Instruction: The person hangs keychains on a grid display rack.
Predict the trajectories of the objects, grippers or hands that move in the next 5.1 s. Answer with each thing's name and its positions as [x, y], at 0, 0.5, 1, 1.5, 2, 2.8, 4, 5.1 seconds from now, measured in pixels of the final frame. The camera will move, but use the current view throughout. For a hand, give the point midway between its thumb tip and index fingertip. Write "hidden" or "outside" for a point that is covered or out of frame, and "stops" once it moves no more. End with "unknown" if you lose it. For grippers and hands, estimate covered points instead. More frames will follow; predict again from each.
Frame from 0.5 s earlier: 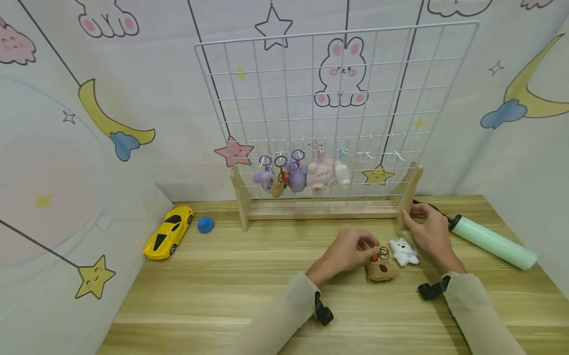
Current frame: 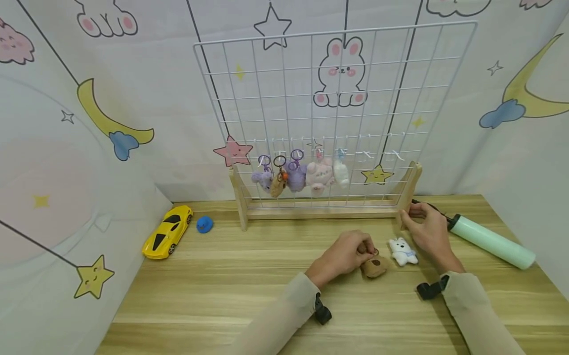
brown capybara plush keychain: [373, 267] [367, 264] [364, 265] [363, 265] [360, 258] [362, 230] [377, 184] [369, 182]
left hand: [366, 253] [355, 249] [353, 253] [351, 242] [359, 232] [362, 205] [363, 162] [357, 161]

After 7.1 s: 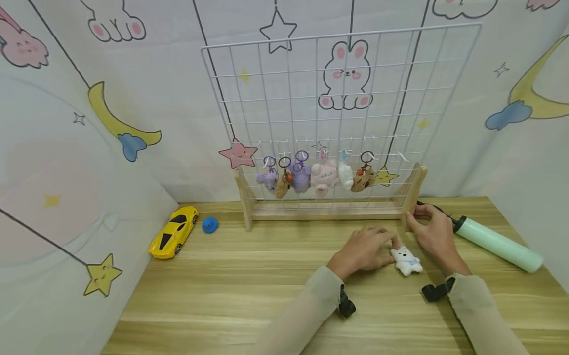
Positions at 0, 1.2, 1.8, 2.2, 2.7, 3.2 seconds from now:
white bear plush keychain: [406, 260] [388, 249] [372, 234] [377, 222] [384, 212] [400, 204]
left hand: [389, 252] [373, 232] [374, 215] [372, 204] [378, 193] [394, 181]

